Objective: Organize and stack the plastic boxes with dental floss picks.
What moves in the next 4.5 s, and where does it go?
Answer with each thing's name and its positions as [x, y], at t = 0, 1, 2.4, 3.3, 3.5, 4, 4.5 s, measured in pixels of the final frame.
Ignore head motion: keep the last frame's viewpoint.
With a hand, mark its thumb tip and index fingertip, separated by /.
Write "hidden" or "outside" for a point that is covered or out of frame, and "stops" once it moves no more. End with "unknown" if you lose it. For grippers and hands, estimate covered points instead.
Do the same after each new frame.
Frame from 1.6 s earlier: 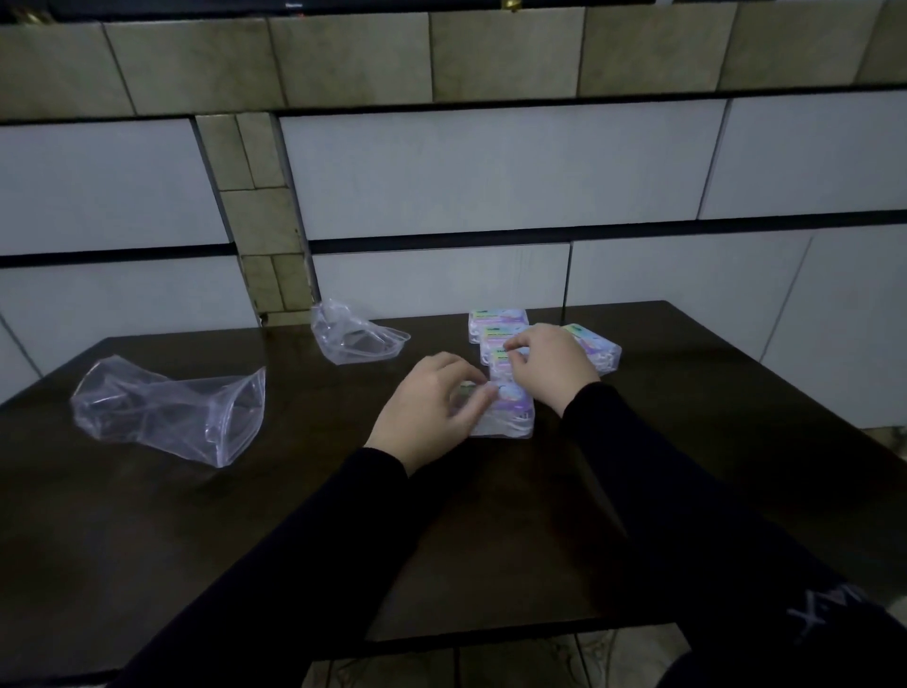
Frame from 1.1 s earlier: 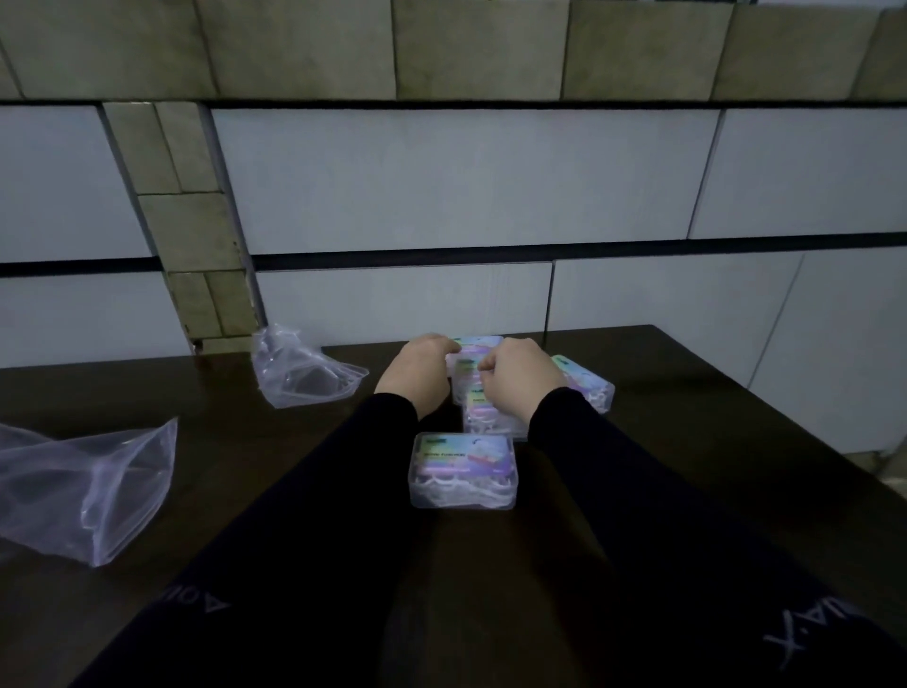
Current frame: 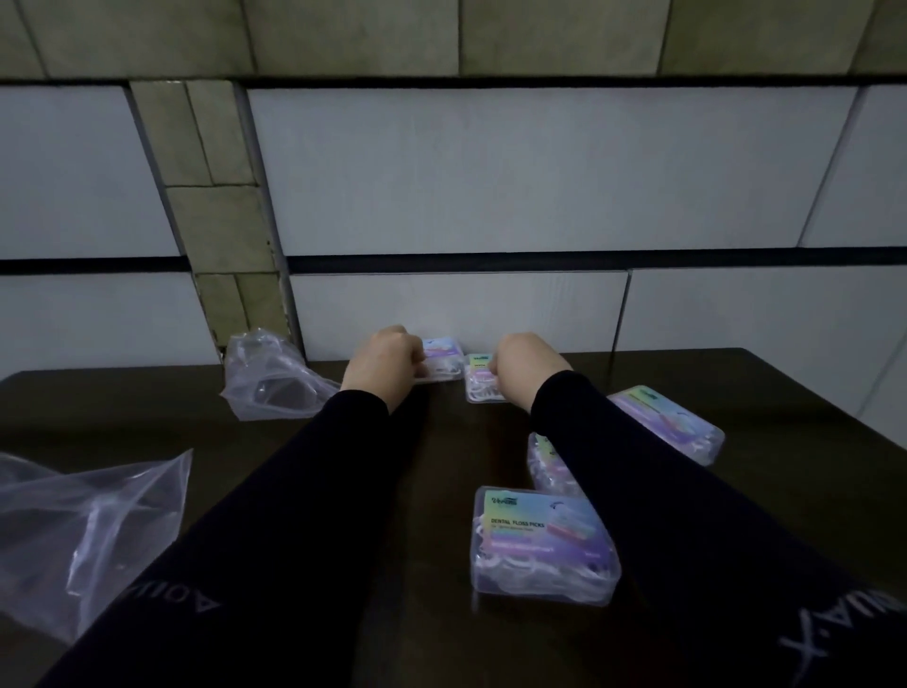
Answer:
plastic floss pick box: [435, 359] [410, 356] [400, 352] stops
plastic floss pick box: [489, 377] [458, 356] [472, 354] stops
plastic floss pick box: [556, 465] [556, 465] [493, 425] [419, 379] [419, 379] [416, 380] [411, 387]
plastic floss pick box: [667, 424] [667, 424] [603, 406] [532, 357] [530, 355] [534, 354] [545, 355]
left hand: [418, 363]/[415, 365] [394, 359]/[398, 349] [477, 421]/[476, 414] [434, 386]/[429, 365] [434, 386]/[429, 364] [432, 399]/[438, 366] [492, 462]/[491, 457]
right hand: [506, 369]/[499, 370] [478, 353]/[470, 358] [616, 422]/[618, 401] [541, 354]/[534, 355] [538, 349]/[529, 352] [554, 372]/[526, 340] [598, 421]/[584, 402]

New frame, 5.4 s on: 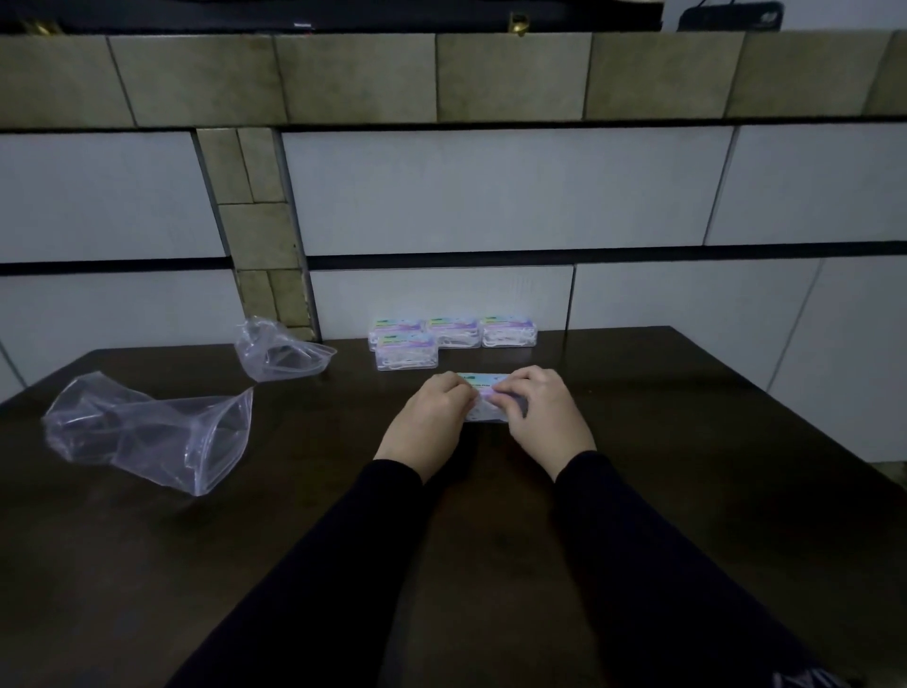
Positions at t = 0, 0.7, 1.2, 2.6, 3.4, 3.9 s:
plastic floss pick box: [486, 396] [476, 356] [469, 349] stops
large clear plastic bag: [152, 433] [152, 433] [152, 433] [152, 433] [176, 416] [191, 436]
small clear plastic bag: [278, 352] [278, 352] [278, 352] [278, 352] [268, 344] [255, 364]
left hand: [470, 399]/[475, 393] [455, 360]/[466, 356] [448, 346]/[461, 345] [209, 404]/[140, 368] [231, 408]/[178, 400] [181, 416]/[189, 410]
right hand: [492, 390]/[491, 380] [488, 357]/[482, 345] [481, 348]/[475, 336] [258, 374]/[254, 350] [251, 385]/[276, 359] [228, 369]/[287, 390]

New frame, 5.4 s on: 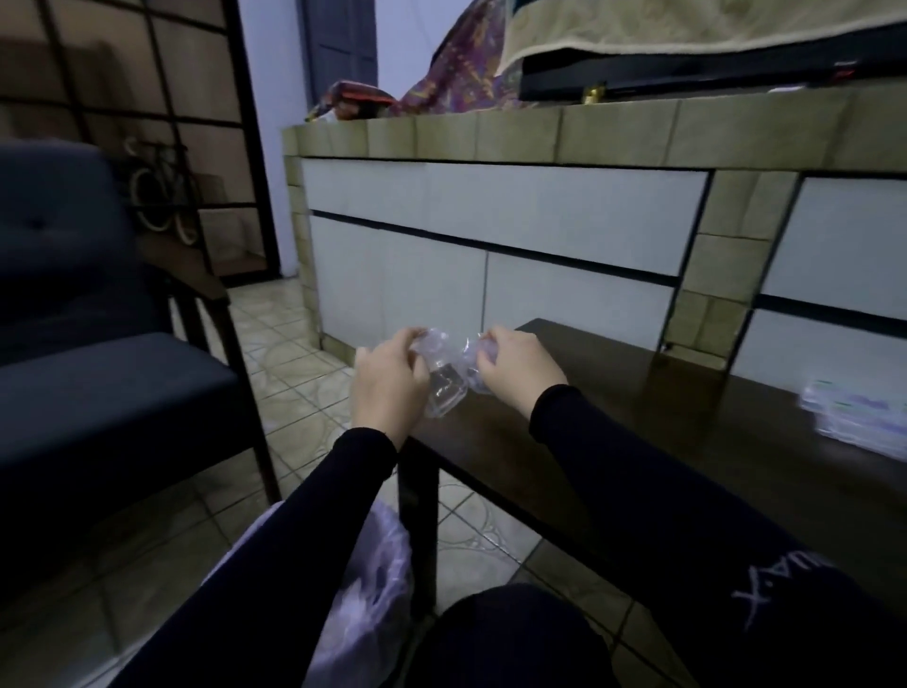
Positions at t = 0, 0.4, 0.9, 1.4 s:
large clear plastic bag: [437, 373] [327, 421] [288, 506] [283, 549]
small clear plastic bag: [479, 362] [355, 407] [304, 490] [300, 531]
left hand: [409, 354]/[421, 331] [300, 411]/[306, 386] [272, 498]/[279, 492] [276, 536]/[265, 531]
right hand: [487, 344]/[487, 342] [357, 402]/[361, 396] [289, 493]/[307, 487] [281, 541]/[295, 530]

